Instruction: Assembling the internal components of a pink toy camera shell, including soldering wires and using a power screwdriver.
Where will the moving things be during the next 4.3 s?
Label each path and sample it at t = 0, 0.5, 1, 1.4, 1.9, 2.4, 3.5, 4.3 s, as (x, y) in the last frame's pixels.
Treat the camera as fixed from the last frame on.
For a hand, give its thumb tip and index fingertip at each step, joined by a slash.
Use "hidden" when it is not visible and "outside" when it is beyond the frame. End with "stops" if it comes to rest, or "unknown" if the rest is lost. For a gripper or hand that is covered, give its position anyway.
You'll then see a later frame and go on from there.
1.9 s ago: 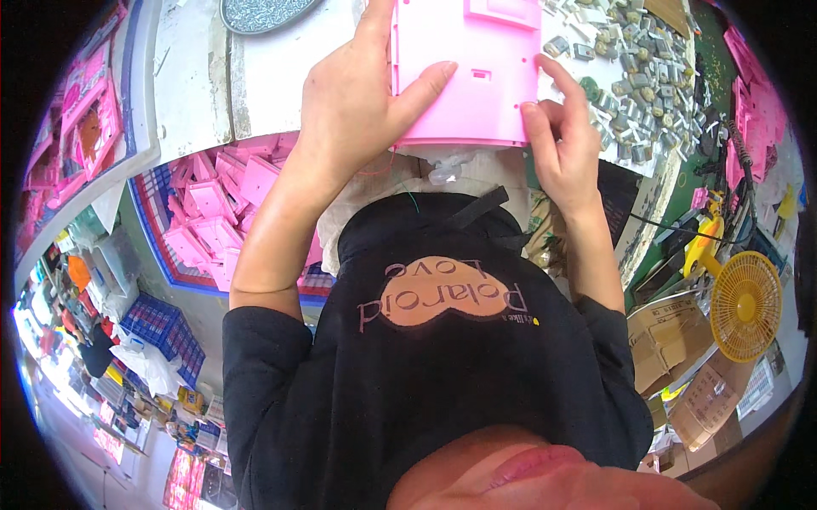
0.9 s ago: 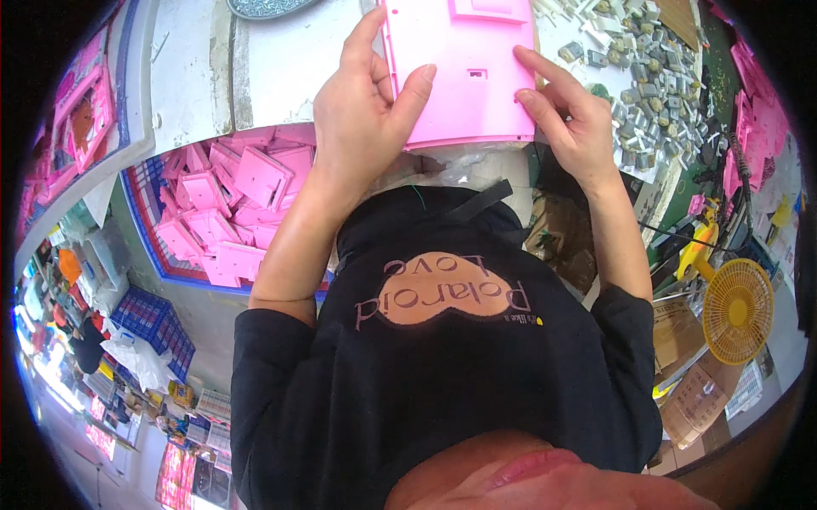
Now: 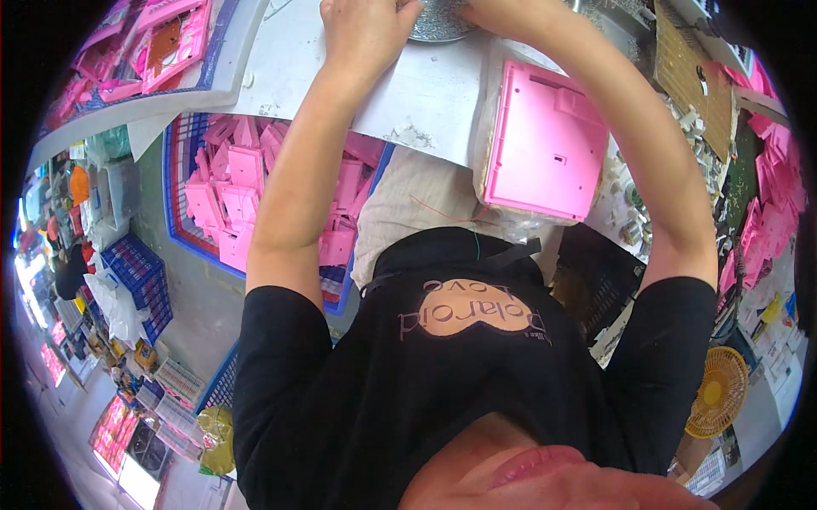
left hand: (415, 8)/(400, 11) outside (511, 83)/(495, 77) (514, 85)/(486, 81) (584, 151)/(580, 147) (567, 155)/(590, 144) (412, 15)/(397, 14) outside
right hand: outside outside (600, 82)/(603, 71) (601, 93)/(604, 89) (633, 116)/(639, 110) (651, 137)/(656, 133) (553, 41)/(559, 39) (549, 53)/(547, 33)

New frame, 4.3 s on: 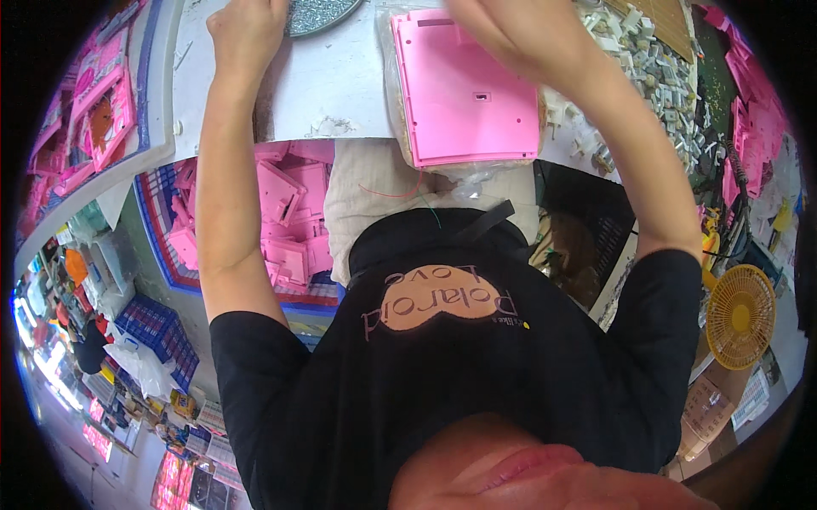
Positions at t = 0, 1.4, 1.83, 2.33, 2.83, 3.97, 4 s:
dark gray power screwdriver: hidden hidden (709, 178) (713, 198) (690, 226) (672, 107) (672, 100)
left hand: outside/(272, 3) (485, 129)/(488, 121) (496, 136)/(494, 131) (514, 147)/(515, 137) (492, 96)/(470, 91) (483, 120)/(464, 112) (482, 119)/(463, 111)

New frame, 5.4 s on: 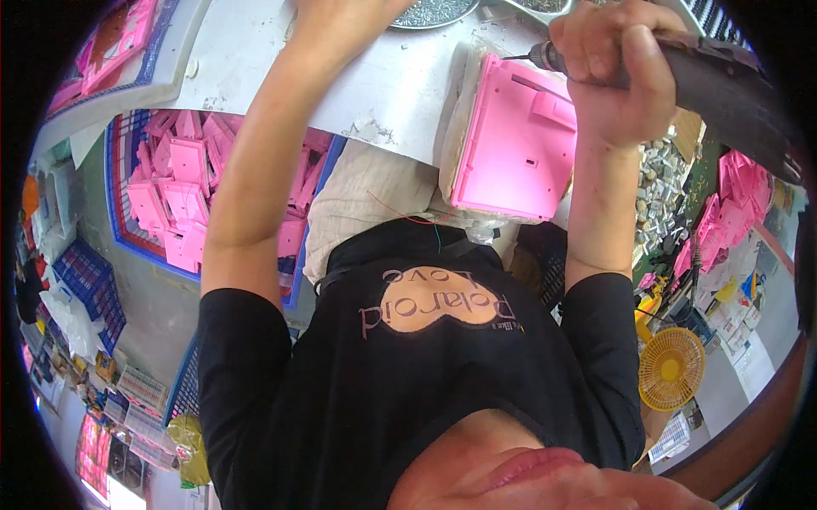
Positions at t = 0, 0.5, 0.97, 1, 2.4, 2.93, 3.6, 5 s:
dark gray power screwdriver: (696, 87) (663, 54) (662, 113) (662, 111) (639, 311) (621, 281) (592, 341) (719, 263)
left hand: outside outside (456, 49)/(437, 42) (459, 59)/(441, 50) (467, 176)/(472, 159) (430, 134)/(400, 141) (449, 169)/(458, 163) (507, 166)/(542, 157)
right hand: (656, 54)/(633, 41) (576, 16)/(578, 29) (565, 69)/(564, 79) (569, 68)/(562, 73) (684, 313)/(647, 277) (582, 220)/(555, 186) (593, 284)/(566, 242) (683, 193)/(680, 185)

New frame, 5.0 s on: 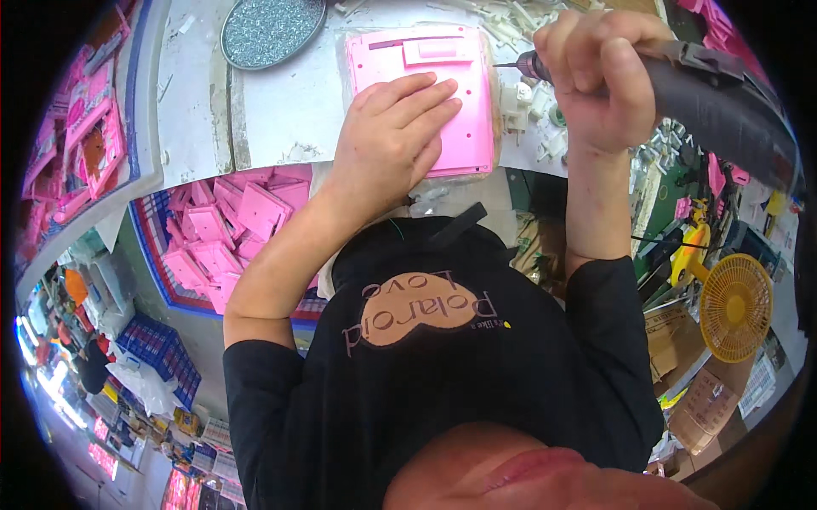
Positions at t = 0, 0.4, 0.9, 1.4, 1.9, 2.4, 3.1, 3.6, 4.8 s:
pink plastic back cover: (440, 102) (440, 102) (440, 102) (352, 101) (202, 217) hidden hidden hidden hidden
pink toy shell with circuit board: hidden hidden hidden (341, 124) (202, 222) hidden hidden hidden hidden
dark gray power screwdriver: (689, 92) (670, 102) (648, 159) (756, 191) (767, 115) hidden hidden hidden hidden
pink toy shell with circuit board: hidden hidden hidden hidden hidden hidden (164, 6) (440, 102) (417, 101)
left hand: (428, 127)/(456, 101) (428, 122)/(456, 98) (434, 124)/(452, 101) (289, 133)/(257, 109) (218, 220)/(205, 229) unknown
right hand: (591, 38)/(589, 34) (606, 66)/(589, 49) (580, 119)/(563, 109) (767, 164)/(759, 124) (719, 66)/(698, 29) (706, 72)/outside (494, 93)/(498, 8) (497, 60)/(477, 73) (449, 99)/(428, 74)

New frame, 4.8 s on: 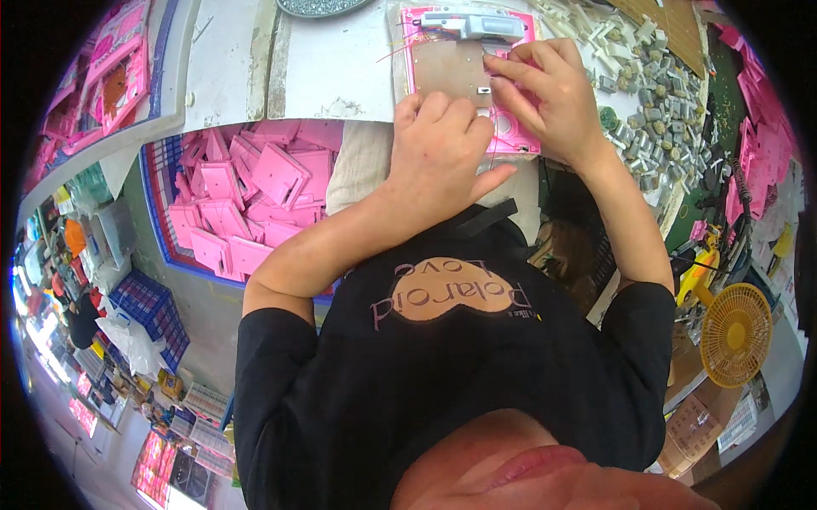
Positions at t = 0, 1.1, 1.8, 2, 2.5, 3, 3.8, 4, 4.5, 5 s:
left hand: (502, 167)/(484, 135) (420, 183)/(411, 183) (425, 203)/(409, 188) (421, 164)/(416, 142) (418, 159)/(423, 146) (420, 162)/(421, 149) (421, 153)/(425, 136) (422, 154)/(425, 138) (413, 159)/(421, 141) outside
right hand: (501, 83)/(485, 55) (436, 157)/(427, 141) (428, 159)/(427, 141) (436, 159)/(436, 145) unknown

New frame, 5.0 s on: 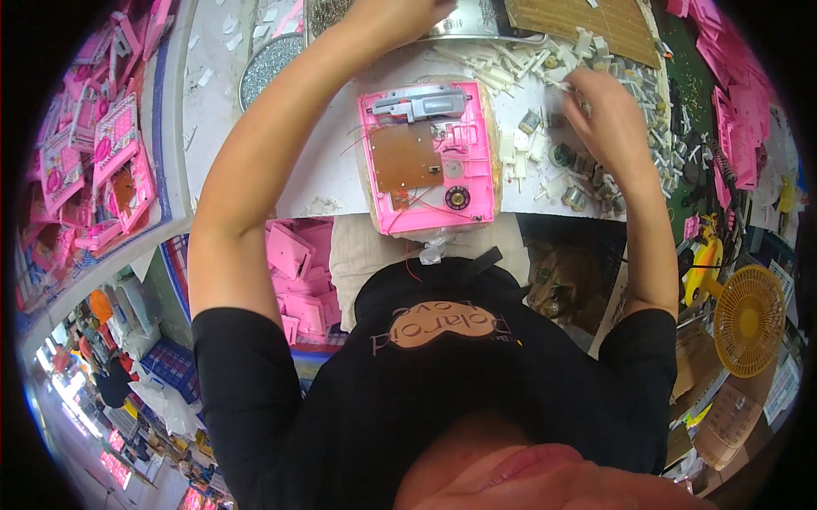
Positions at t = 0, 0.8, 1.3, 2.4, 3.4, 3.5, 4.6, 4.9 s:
small white plastic latch: hidden (484, 8) outside (470, 4) (459, 5) (457, 4) (468, 177) (483, 227)
small metal springs: hidden hidden (432, 10) (397, 17) outside (449, 4) (459, 179) (469, 220)
left hand: (442, 12)/(431, 6) (480, 26)/(470, 11) outside/(438, 7) (415, 4)/(420, 26) outside/(435, 16) outside/(427, 22) (444, 168)/(468, 181) (462, 212)/(475, 212)
right hand: (572, 97)/(573, 86) (483, 9)/(475, 34) (465, 3)/outside (468, 8)/outside (463, 4)/(456, 14) (462, 7)/(455, 11) (470, 167)/(475, 158) (504, 253)/(497, 229)

